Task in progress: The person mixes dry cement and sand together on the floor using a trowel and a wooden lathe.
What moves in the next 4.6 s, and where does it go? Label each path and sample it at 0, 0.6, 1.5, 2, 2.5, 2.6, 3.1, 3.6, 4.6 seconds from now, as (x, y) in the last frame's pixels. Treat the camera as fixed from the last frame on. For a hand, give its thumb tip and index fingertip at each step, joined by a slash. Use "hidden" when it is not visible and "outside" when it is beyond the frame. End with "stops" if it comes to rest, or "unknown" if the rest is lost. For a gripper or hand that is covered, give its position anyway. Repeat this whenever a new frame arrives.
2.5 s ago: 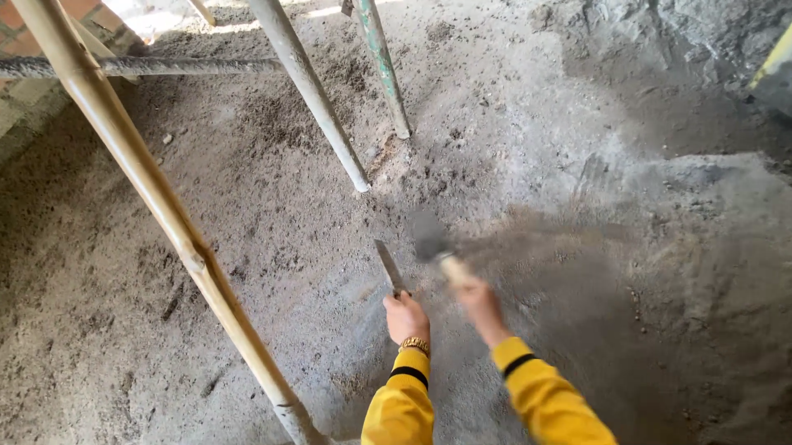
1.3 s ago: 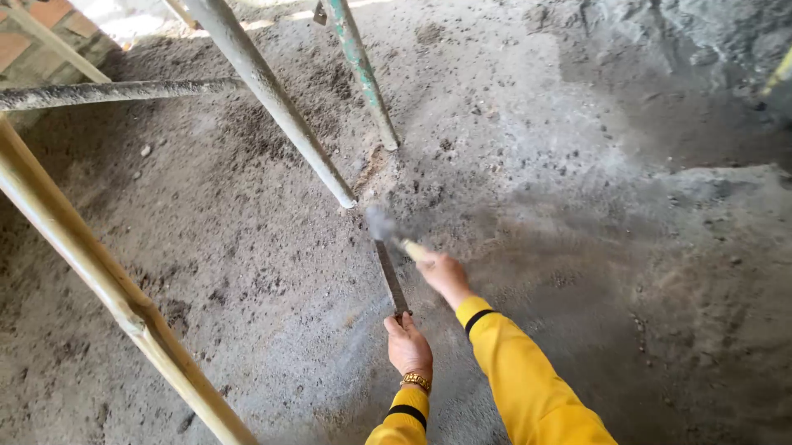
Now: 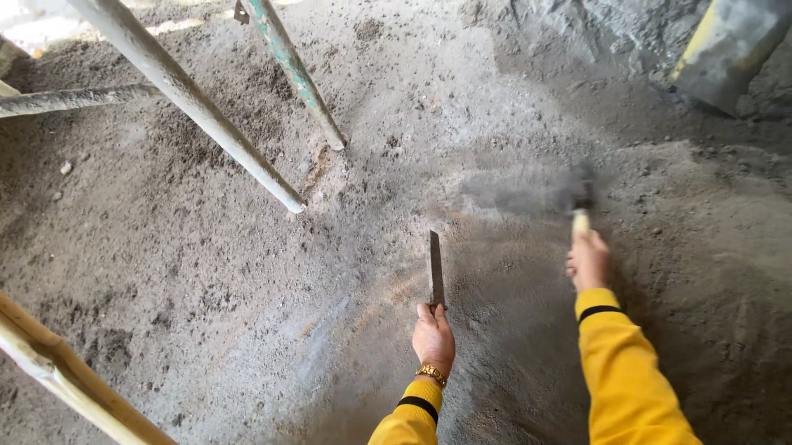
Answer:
pointed trowel with wooden handle: (582, 200) (425, 251) (559, 275) (510, 255) (342, 251) (357, 220) (593, 178) (397, 205) (502, 224)
flat wooden lath: (436, 269) (377, 279) (408, 271) (400, 272) (294, 314) (286, 322) (376, 272) (392, 264) (469, 261)
left hand: (439, 305)/(434, 310) (389, 307)/(387, 315) (414, 299)/(411, 306) (412, 299)/(407, 305) (315, 342)/(315, 347) (308, 349)/(309, 356) (384, 308)/(380, 313) (401, 301)/(399, 306) (476, 294)/(478, 300)
right hand: (573, 232)/(571, 228) (452, 276)/(459, 261) (565, 320)/(567, 305) (532, 308)/(536, 300) (366, 280)/(367, 267) (380, 251)/(381, 239) (582, 207)/(581, 208) (426, 230)/(433, 216) (535, 262)/(538, 253)

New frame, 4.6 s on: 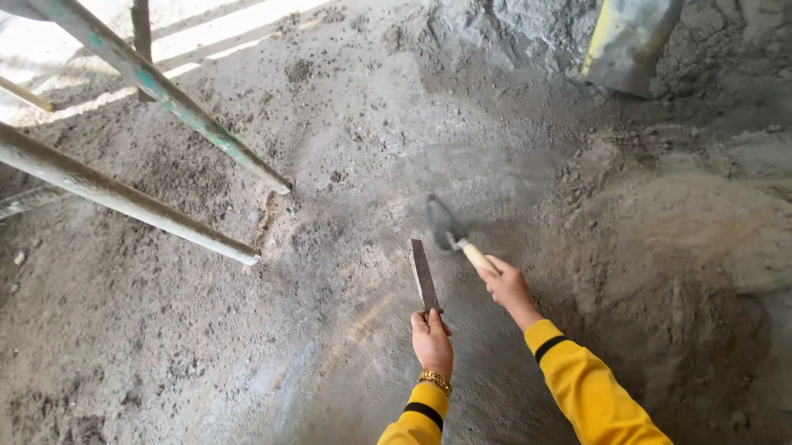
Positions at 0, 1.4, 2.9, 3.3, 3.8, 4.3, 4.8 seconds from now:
pointed trowel with wooden handle: (452, 234) (593, 297) outside outside outside outside outside
flat wooden lath: (423, 277) (531, 270) outside outside outside outside outside
left hand: (434, 309)/(437, 315) (531, 310)/(517, 312) outside outside outside outside outside
right hand: (488, 268)/(490, 258) (609, 335)/(613, 355) outside outside outside outside outside

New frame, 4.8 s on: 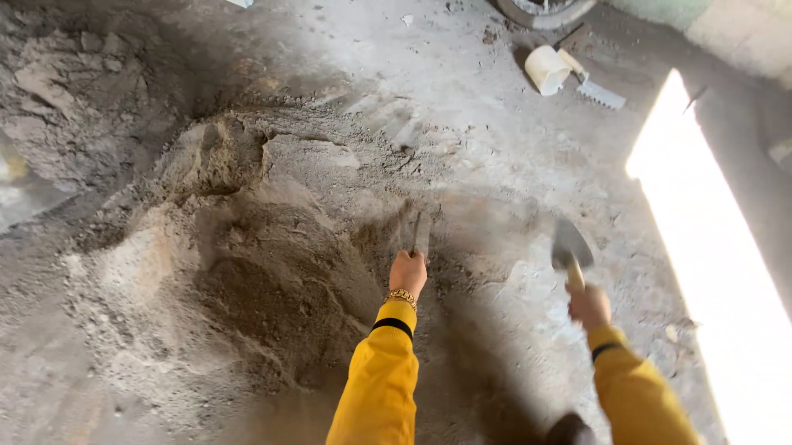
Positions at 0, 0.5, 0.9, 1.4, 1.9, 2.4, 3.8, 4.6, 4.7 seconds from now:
pointed trowel with wooden handle: (570, 253) (460, 288) (715, 409) (534, 267) (718, 335) (536, 254) (643, 218) (410, 203) (442, 192)
flat wooden lath: (421, 232) (434, 232) (453, 231) (456, 228) (483, 245) (501, 249) (472, 243) (411, 232) (412, 223)
left hand: (415, 248)/(401, 250) (426, 251)/(419, 261) (441, 251)/(433, 260) (444, 247)/(435, 258) (467, 264)/(461, 274) (490, 271)/(481, 280) (465, 259)/(468, 268) (403, 256)/(412, 263) (401, 250)/(411, 253)
right hand: (559, 283)/(564, 296) (473, 315)/(482, 300) (679, 415)/(678, 421) (546, 319)/(557, 305) (707, 364)/(705, 367) (560, 292)/(561, 273) (622, 236)/(624, 247) (443, 240)/(442, 220) (480, 240)/(473, 216)

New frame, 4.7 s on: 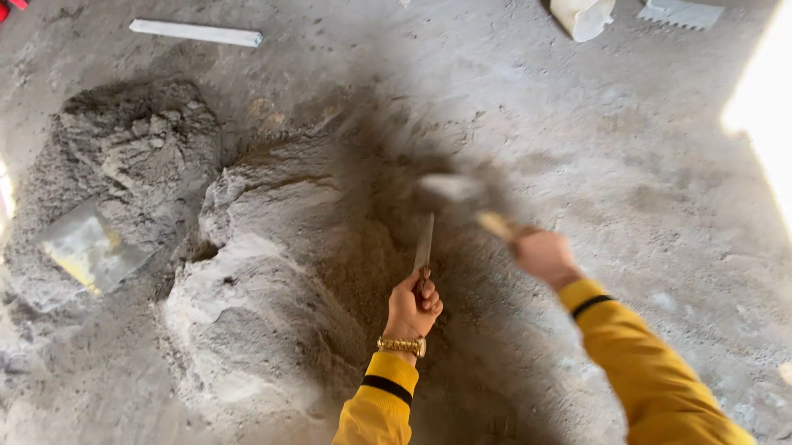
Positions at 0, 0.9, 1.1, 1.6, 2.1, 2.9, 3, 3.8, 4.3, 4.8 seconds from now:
pointed trowel with wooden handle: (463, 198) (454, 228) (457, 223) (477, 253) (497, 282) outside outside outside outside (580, 257)
flat wooden lath: (424, 245) (397, 236) (391, 231) (401, 219) (395, 218) (414, 194) (420, 208) (473, 242) (476, 264) (510, 279)
left hand: (415, 274)/(424, 279) (379, 274)/(391, 270) (375, 274)/(387, 270) (387, 267)/(398, 263) (381, 267)/(391, 263) (391, 248)/(404, 243) (396, 248)/(408, 250) (450, 260)/(452, 275) (456, 283)/(455, 299) (490, 301)/(490, 314)
right hand: (511, 251)/(502, 222) (472, 266)/(474, 262) (501, 272)/(497, 249) (748, 363)/(745, 362) (513, 320)/(520, 317) unknown

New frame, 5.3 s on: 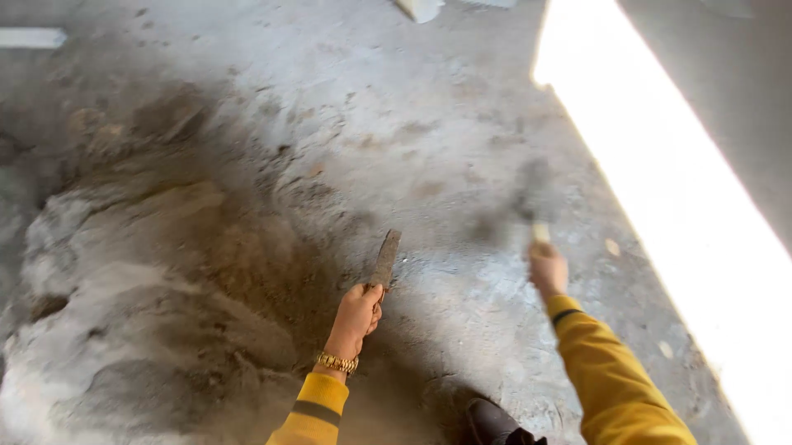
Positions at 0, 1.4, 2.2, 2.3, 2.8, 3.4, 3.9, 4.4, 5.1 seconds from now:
pointed trowel with wooden handle: (536, 204) (411, 242) (541, 284) (493, 272) (442, 202) (332, 244) (356, 247) (288, 224) (302, 290)
flat wooden lath: (386, 260) (380, 257) (364, 250) (356, 255) (297, 296) (296, 305) (279, 313) (245, 327) (214, 355)
left hand: (377, 287)/(377, 301) (375, 283)/(375, 296) (355, 274)/(360, 285) (351, 279)/(354, 291) (294, 325)/(285, 330) (298, 332)/(291, 338) (290, 341)/(278, 345) (254, 344)/(261, 358) (228, 377)/(233, 388)
right hand: (538, 245)/(537, 250) (437, 269)/(442, 251) (528, 336)/(537, 339) (490, 330)/(501, 324) (450, 256)/(462, 251) (385, 280)/(392, 272) (374, 277)/(383, 271) (342, 281)/(344, 266) (325, 329)/(333, 324)

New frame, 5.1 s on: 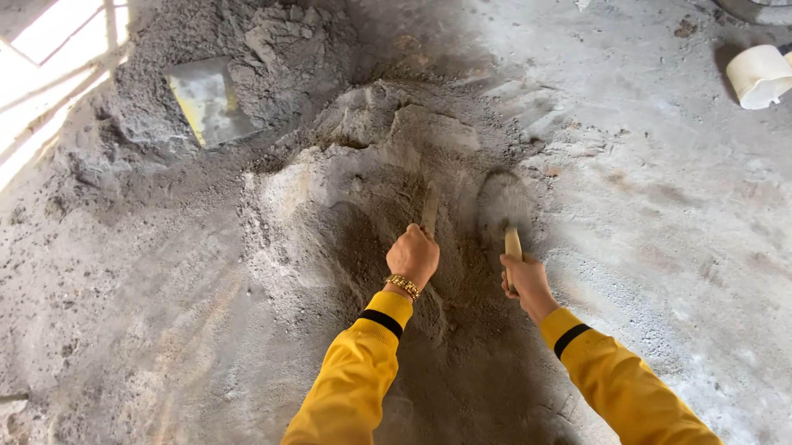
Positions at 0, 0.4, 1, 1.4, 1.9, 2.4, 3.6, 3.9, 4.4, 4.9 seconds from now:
pointed trowel with wooden handle: (507, 218) (521, 143) (517, 304) (478, 221) (672, 263) (578, 214) outside (767, 117) (583, 117) outside
flat wooden lath: (429, 210) (427, 192) (459, 257) (428, 227) (446, 179) (567, 167) (614, 173) (596, 177) (562, 144) (553, 156)
left hand: (428, 231)/(420, 242) (428, 233)/(418, 233) (441, 267)/(432, 265) (421, 248)/(411, 248) (446, 204)/(434, 204) (552, 202)/(540, 212) (596, 195)/(587, 202) (591, 201)/(589, 209) (562, 171)/(561, 180) (545, 174)/(538, 184)
right hand: (503, 258)/(506, 260) (534, 230)/(544, 202) (511, 344)/(520, 342) (493, 287)/(499, 285) (630, 299)/(638, 302) (564, 258)/(570, 263) outside (756, 145)/(751, 151) (608, 145)/(607, 135) (785, 187)/(790, 196)

